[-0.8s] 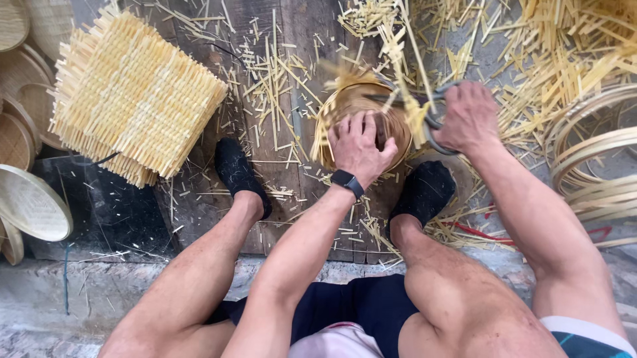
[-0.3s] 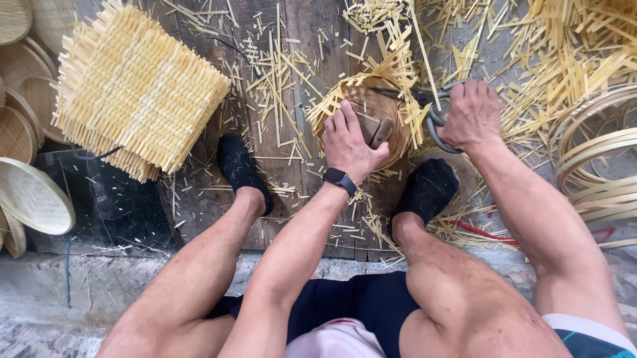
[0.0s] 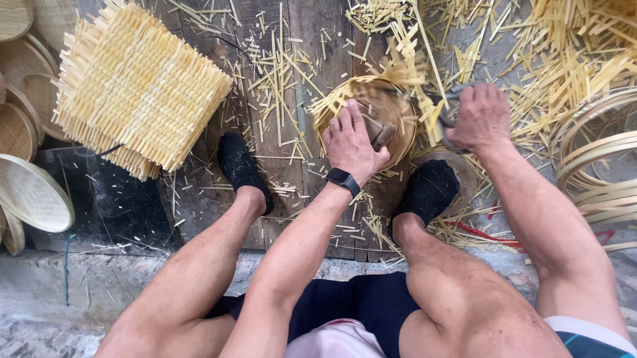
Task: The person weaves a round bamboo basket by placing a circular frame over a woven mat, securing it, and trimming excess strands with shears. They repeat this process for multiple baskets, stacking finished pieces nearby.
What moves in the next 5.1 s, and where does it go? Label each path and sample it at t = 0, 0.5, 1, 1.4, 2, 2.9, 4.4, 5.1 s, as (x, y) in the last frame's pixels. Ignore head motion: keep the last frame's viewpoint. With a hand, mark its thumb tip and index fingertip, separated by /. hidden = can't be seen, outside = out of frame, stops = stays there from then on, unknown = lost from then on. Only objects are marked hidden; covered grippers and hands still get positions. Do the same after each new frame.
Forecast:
large metal shears: (438, 105) (436, 104) (432, 99) (432, 100) (435, 103) (437, 105) (503, 80) (503, 80)
round wooden mold with block handle: (368, 123) (372, 131) (367, 125) (370, 124) (370, 127) (372, 131) (376, 141) (372, 137)
round woven bamboo basket: (366, 123) (372, 129) (367, 124) (370, 124) (370, 128) (372, 131) (376, 140) (372, 137)
left hand: (382, 151)/(353, 98) (371, 161)/(371, 100) (384, 148)/(343, 101) (377, 153)/(360, 93) (360, 159)/(380, 101) (354, 152)/(399, 116) (381, 96)/(380, 91) (330, 128)/(326, 124)
right hand: (455, 116)/(471, 104) (463, 112)/(467, 96) (451, 107)/(460, 106) (454, 106)/(464, 110) (461, 108)/(470, 112) (464, 96)/(477, 108) (417, 129)/(419, 128) (417, 142)/(417, 141)

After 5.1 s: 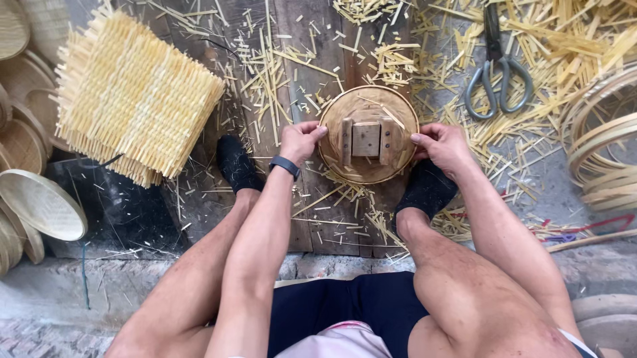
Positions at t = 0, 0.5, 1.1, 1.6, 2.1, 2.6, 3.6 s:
round wooden mold with block handle: (367, 134) (369, 126) (368, 134) (367, 127) (368, 134) (384, 139) (384, 114)
round woven bamboo basket: (367, 134) (370, 130) (368, 134) (367, 127) (354, 132) (341, 126) hidden
left hand: (324, 128)/(320, 124) (312, 130)/(320, 128) (348, 170)/(349, 169) (359, 171)/(359, 168) (328, 160)/(325, 147) (304, 140)/(318, 123) (341, 99)/(356, 96)
right hand: (413, 136)/(413, 134) (421, 133)/(416, 129) (407, 150)/(403, 151) (399, 152)/(396, 144) (367, 184)/(404, 105) (389, 151)/(394, 121) (416, 129)/(399, 122)

